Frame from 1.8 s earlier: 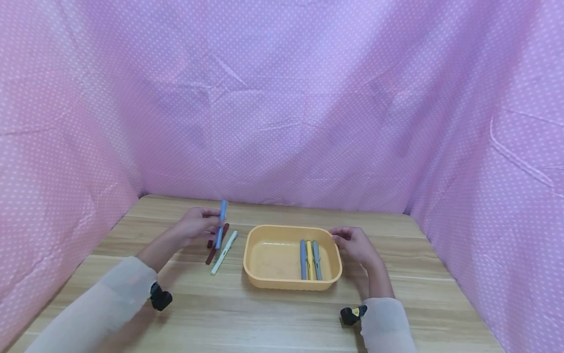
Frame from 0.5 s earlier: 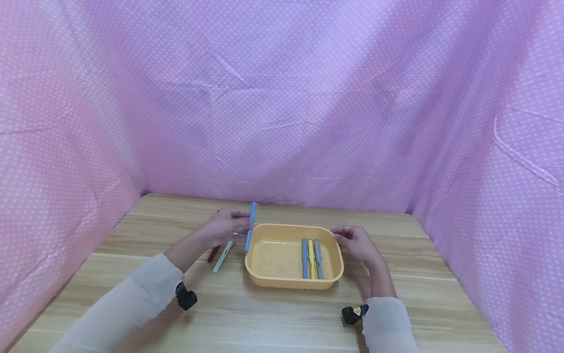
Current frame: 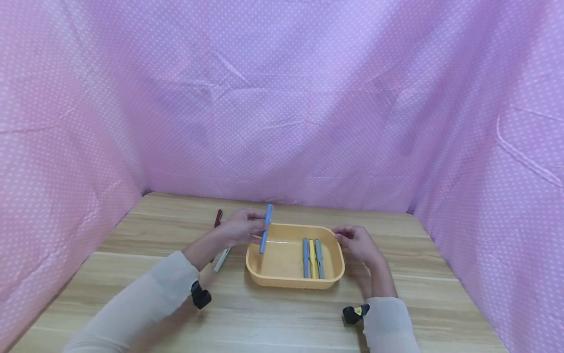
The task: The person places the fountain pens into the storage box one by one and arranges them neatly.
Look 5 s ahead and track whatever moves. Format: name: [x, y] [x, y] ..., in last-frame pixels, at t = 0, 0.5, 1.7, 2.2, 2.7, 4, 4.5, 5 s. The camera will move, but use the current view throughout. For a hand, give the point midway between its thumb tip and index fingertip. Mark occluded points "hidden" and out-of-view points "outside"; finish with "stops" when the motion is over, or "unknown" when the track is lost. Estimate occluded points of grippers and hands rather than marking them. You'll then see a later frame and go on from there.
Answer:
blue fountain pen: [266, 228] [274, 234] [291, 250] [294, 251] [297, 254] [300, 256] stops
left hand: [265, 224] [274, 229] [291, 247] [293, 250] [296, 255] [299, 261] stops

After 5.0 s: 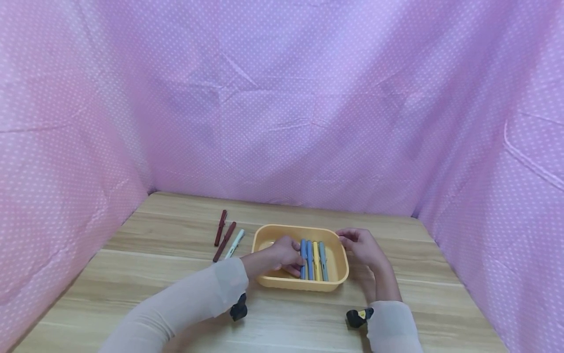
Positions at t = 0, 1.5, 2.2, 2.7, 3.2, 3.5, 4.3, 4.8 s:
left hand: [302, 261] [294, 242] [279, 229] [268, 225] [252, 221] [241, 218] [221, 217] [219, 219]

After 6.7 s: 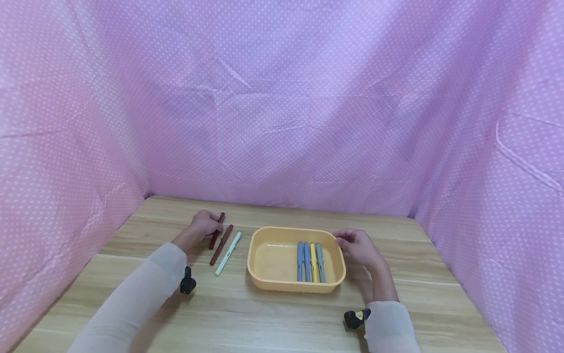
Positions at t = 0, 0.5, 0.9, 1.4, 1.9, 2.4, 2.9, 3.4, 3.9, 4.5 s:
glossy burgundy fountain pen: [217, 230] [217, 226] [217, 221] [220, 218] [225, 219] [235, 219] [244, 220] [254, 223] [264, 231] [272, 239]
left hand: [217, 229] [216, 224] [217, 218] [220, 213] [225, 213] [236, 213] [245, 213] [255, 217] [266, 224] [275, 232]

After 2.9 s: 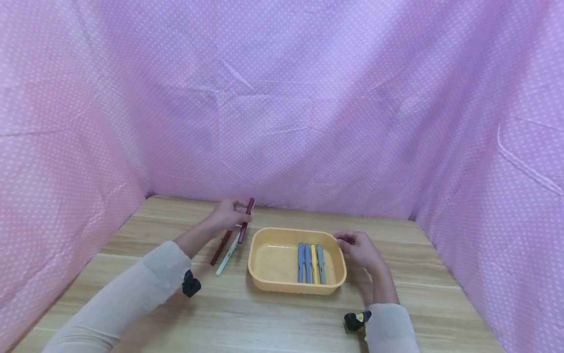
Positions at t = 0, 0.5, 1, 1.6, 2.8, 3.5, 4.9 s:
glossy burgundy fountain pen: [246, 221] [256, 224] [266, 231] [274, 240] [288, 257] [291, 260] [292, 262]
left hand: [247, 214] [256, 218] [267, 225] [276, 233] [291, 252] [294, 259] [294, 262]

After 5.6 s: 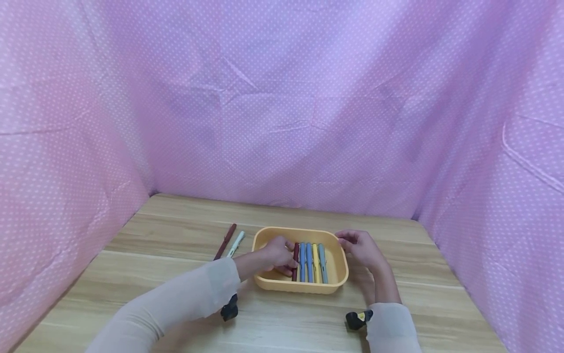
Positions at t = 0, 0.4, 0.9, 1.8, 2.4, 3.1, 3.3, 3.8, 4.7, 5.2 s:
left hand: [295, 262] [293, 259] [287, 245] [268, 231] [248, 223] [227, 224] [224, 228] [225, 234] [224, 237] [224, 229]

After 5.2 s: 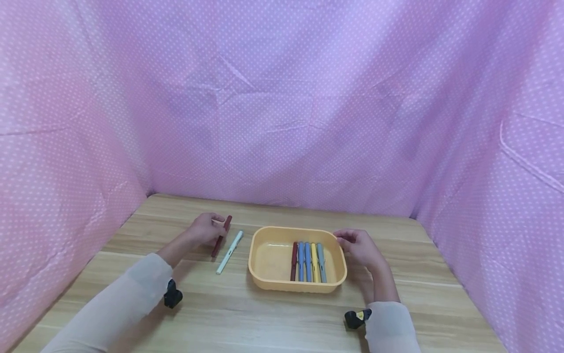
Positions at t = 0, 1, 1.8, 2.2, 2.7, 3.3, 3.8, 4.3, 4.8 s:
brownish red fountain pen: [222, 236] [226, 229] [237, 227] [244, 228] [253, 231] [264, 238] [277, 244] [285, 254] [288, 258]
left hand: [221, 230] [223, 220] [233, 218] [241, 218] [249, 220] [263, 227] [277, 233] [285, 245] [287, 252]

